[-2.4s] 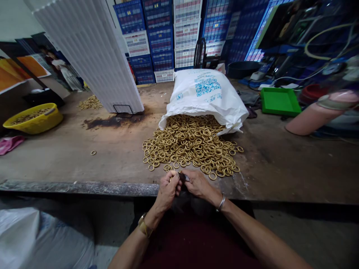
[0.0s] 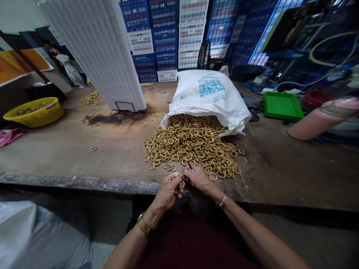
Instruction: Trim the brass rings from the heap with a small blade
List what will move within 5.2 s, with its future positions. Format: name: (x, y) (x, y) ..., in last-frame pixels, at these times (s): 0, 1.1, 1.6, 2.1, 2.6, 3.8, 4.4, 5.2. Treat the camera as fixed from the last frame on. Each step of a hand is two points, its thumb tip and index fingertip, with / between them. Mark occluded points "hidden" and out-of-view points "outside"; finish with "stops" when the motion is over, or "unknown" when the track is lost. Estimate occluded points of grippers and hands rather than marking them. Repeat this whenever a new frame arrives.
small dark blade: (191, 167) (184, 178) (186, 163) (187, 162) (186, 162) (196, 165) (196, 165) (191, 166)
bunch of brass rings: (180, 186) (180, 181) (173, 217) hidden hidden hidden hidden hidden
brass ring: (182, 176) (177, 172) (176, 209) hidden hidden hidden hidden hidden
brass ring: hidden hidden hidden hidden hidden (186, 161) (186, 163) (184, 170)
left hand: (181, 175)/(182, 178) (179, 173)/(179, 178) (178, 209)/(177, 212) (166, 193)/(170, 187) (184, 211)/(186, 211) (185, 163)/(181, 158) (185, 163)/(185, 162) (185, 170)/(184, 175)
right hand: (184, 170)/(185, 176) (188, 180)/(185, 179) (185, 165)/(185, 160) (188, 164)/(187, 163) (187, 165)/(187, 164) (191, 164)/(189, 166) (189, 164)/(187, 167) (185, 168)/(185, 170)

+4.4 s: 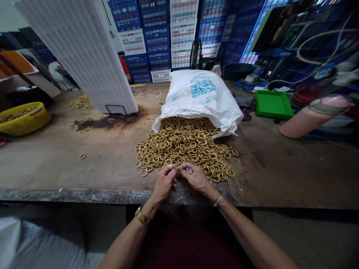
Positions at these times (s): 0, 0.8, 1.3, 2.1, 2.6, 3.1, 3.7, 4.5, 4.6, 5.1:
small dark blade: (188, 170) (184, 172) (179, 179) (181, 171) (184, 172) (182, 175) (182, 175) (175, 183) (175, 183) (164, 168)
brass ring: (178, 169) (176, 177) (172, 179) (171, 178) (169, 181) (172, 183) hidden hidden hidden hidden
brass ring: hidden hidden hidden hidden (174, 177) (174, 175) (173, 180) (166, 177) (167, 178) hidden
left hand: (177, 169)/(178, 167) (177, 178)/(176, 181) (172, 178)/(174, 178) (169, 179)/(172, 181) (170, 178)/(168, 181) (172, 179)/(173, 180) (173, 182)/(174, 185) (170, 181)/(171, 185) (169, 182)/(170, 186) (161, 188)/(162, 191)
right hand: (181, 170)/(180, 172) (177, 174)/(177, 176) (182, 182)/(178, 183) (179, 172)/(177, 175) (177, 174)/(177, 177) (177, 175)/(175, 178) (175, 176)/(176, 179) (178, 186)/(175, 189) (177, 186)/(174, 188) (163, 171)/(165, 169)

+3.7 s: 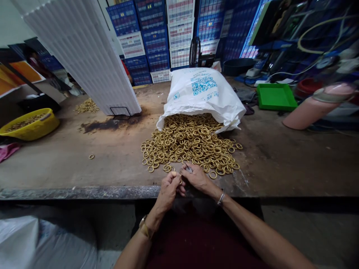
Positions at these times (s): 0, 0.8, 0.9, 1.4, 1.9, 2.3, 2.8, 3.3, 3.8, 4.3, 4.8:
small dark blade: (188, 169) (182, 177) (182, 177) (170, 164) (181, 160) (190, 155) (190, 160) (188, 167) (183, 173) (182, 164) (184, 165)
bunch of brass rings: hidden hidden hidden (168, 189) (164, 185) hidden hidden hidden hidden (172, 186) (170, 181)
brass ring: hidden hidden hidden hidden (175, 166) (180, 166) (181, 168) (180, 171) (177, 171) (178, 171) hidden
left hand: (180, 176)/(181, 179) (177, 175)/(178, 179) (176, 176)/(177, 180) (169, 182)/(170, 184) (162, 178)/(165, 177) (174, 171)/(173, 169) (182, 170)/(182, 173) (180, 170)/(179, 172) (178, 170)/(177, 172) (175, 173)/(176, 174) (171, 170)/(171, 175)
right hand: (182, 170)/(182, 174) (185, 180)/(182, 183) (184, 180)/(181, 182) (170, 167)/(171, 165) (177, 164)/(178, 165) (182, 162)/(183, 162) (181, 164)/(184, 167) (185, 168)/(184, 171) (186, 175)/(184, 175) (184, 169)/(182, 170) (177, 170)/(179, 173)

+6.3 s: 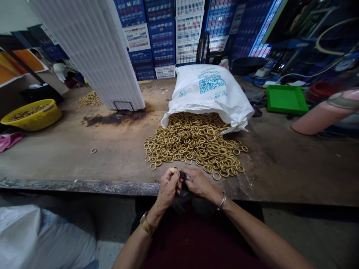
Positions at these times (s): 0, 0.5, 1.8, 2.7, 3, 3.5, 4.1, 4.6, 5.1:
small dark blade: (185, 176) (183, 167) (194, 163) (195, 167) (196, 170) (188, 178) (176, 158) (184, 161) (189, 167)
bunch of brass rings: hidden hidden hidden (185, 193) (186, 191) (179, 193) (171, 195) (170, 185) hidden
left hand: (178, 171)/(178, 177) (176, 173)/(176, 179) (183, 173)/(184, 169) (188, 177)/(188, 183) (188, 177)/(187, 182) (186, 177)/(185, 183) (174, 180)/(174, 180) (173, 172)/(171, 174) (179, 172)/(181, 176)
right hand: (187, 179)/(183, 181) (187, 172)/(184, 172) (186, 172)/(187, 170) (187, 172)/(191, 178) (190, 173)/(191, 177) (192, 180)/(188, 181) (178, 161)/(176, 156) (181, 165)/(178, 161) (181, 170)/(180, 171)

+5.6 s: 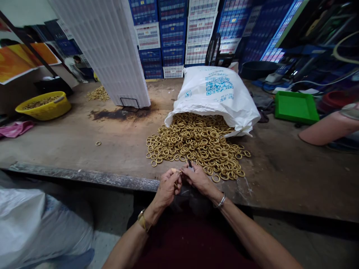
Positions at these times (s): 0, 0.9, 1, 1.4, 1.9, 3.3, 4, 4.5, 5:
small dark blade: (191, 165) (182, 165) (182, 161) (177, 155) (187, 160) (187, 165) (180, 176) (179, 159) (179, 162)
bunch of brass rings: hidden hidden (174, 190) (167, 186) (169, 183) hidden hidden (166, 189) (164, 183)
left hand: (179, 171)/(179, 176) (179, 176)/(179, 181) (177, 176)/(177, 181) (170, 174)/(172, 174) (172, 168)/(171, 171) (180, 175)/(179, 176) (176, 173)/(175, 176) (170, 173)/(169, 179) (166, 172)/(168, 172)
right hand: (182, 168)/(183, 172) (185, 170)/(181, 168) (183, 165)/(181, 163) (177, 159)/(179, 156) (185, 162)/(183, 160) (179, 169)/(181, 174) (182, 179)/(179, 181) (178, 163)/(178, 159) (179, 165)/(179, 163)

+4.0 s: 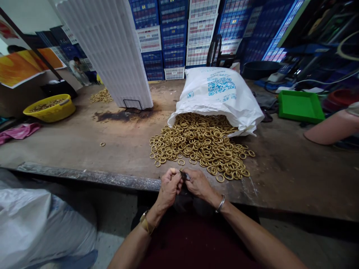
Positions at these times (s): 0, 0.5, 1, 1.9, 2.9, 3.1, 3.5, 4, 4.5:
small dark blade: (185, 176) (183, 159) (183, 162) (191, 168) (185, 177) (185, 177) (185, 163) (179, 158) (199, 165)
left hand: (181, 173)/(179, 175) (174, 173)/(174, 178) (170, 172)/(172, 171) (181, 172)/(180, 174) (181, 173)/(181, 179) (181, 173)/(181, 179) (178, 175)/(181, 179) (172, 174)/(176, 175) (177, 170)/(177, 172)
right hand: (187, 179)/(183, 181) (182, 163)/(182, 160) (183, 165)/(183, 163) (184, 169)/(185, 172) (187, 179)/(184, 181) (187, 180)/(184, 181) (187, 168)/(184, 166) (183, 161)/(182, 160) (189, 170)/(192, 172)

